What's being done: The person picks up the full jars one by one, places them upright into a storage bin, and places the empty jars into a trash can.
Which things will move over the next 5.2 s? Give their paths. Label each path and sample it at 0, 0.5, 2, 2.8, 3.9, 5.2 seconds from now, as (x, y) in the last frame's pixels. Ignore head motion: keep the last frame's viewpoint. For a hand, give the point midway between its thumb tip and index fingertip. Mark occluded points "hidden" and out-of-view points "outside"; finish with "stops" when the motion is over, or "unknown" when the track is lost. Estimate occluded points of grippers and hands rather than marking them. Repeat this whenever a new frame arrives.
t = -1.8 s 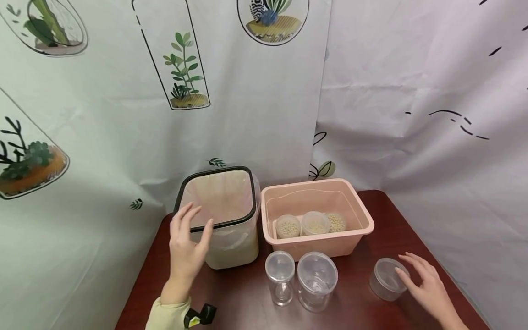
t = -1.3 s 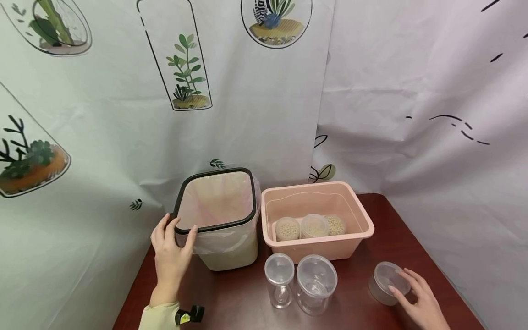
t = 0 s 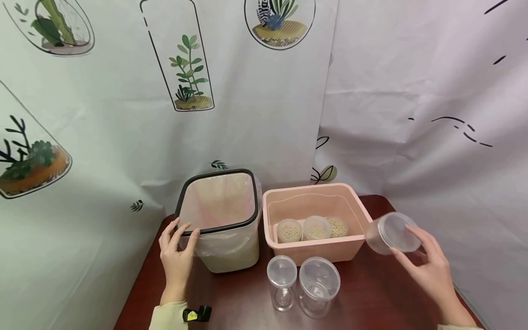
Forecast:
short clear lidded jar: (392, 234) (340, 208) (232, 201) hidden hidden hidden
right hand: (402, 243) (346, 215) (229, 206) (238, 209) (276, 227) (314, 282)

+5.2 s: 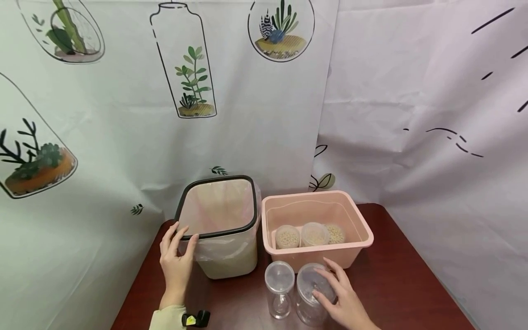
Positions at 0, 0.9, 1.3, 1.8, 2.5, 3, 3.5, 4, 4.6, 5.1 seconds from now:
large wide clear lidded jar: (314, 293) (319, 289) (329, 275) (331, 257) (299, 218) (277, 201) (248, 190) (235, 200) (217, 216) (217, 216)
right hand: (311, 286) (316, 293) (329, 280) (335, 262) (307, 226) (278, 210) (246, 197) (231, 205) (245, 213) (262, 221)

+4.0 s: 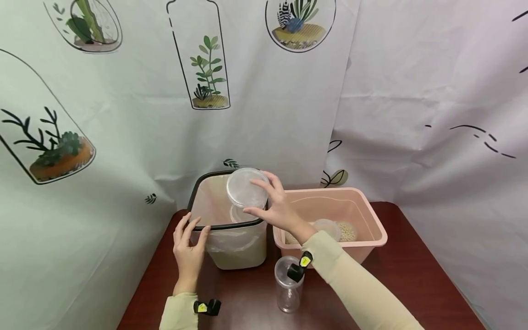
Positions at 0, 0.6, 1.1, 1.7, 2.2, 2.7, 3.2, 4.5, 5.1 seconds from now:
large wide clear lidded jar: (248, 194) (228, 210) stops
tall narrow clear lidded jar: (289, 285) (289, 285) (289, 285) (289, 285) (289, 285) (289, 285) (290, 283) (293, 275) (298, 257)
right hand: (243, 200) (256, 208) (274, 217) (287, 237) (292, 257) (292, 273) (291, 283) (297, 271) (308, 253)

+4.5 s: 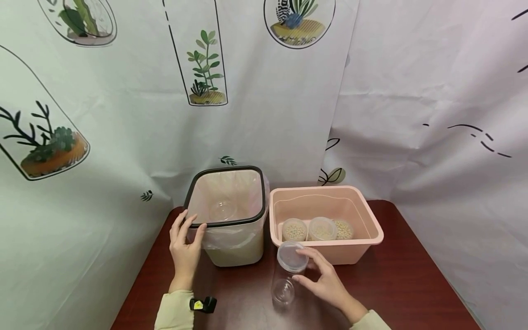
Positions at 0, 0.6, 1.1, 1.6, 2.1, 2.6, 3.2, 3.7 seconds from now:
tall narrow clear lidded jar: (289, 273) (294, 256) (298, 238) (301, 216) (293, 199) (273, 186) (255, 185) (246, 193)
right hand: (293, 269) (305, 251) (313, 233) (318, 212) (309, 195) (286, 185) (263, 183) (246, 195)

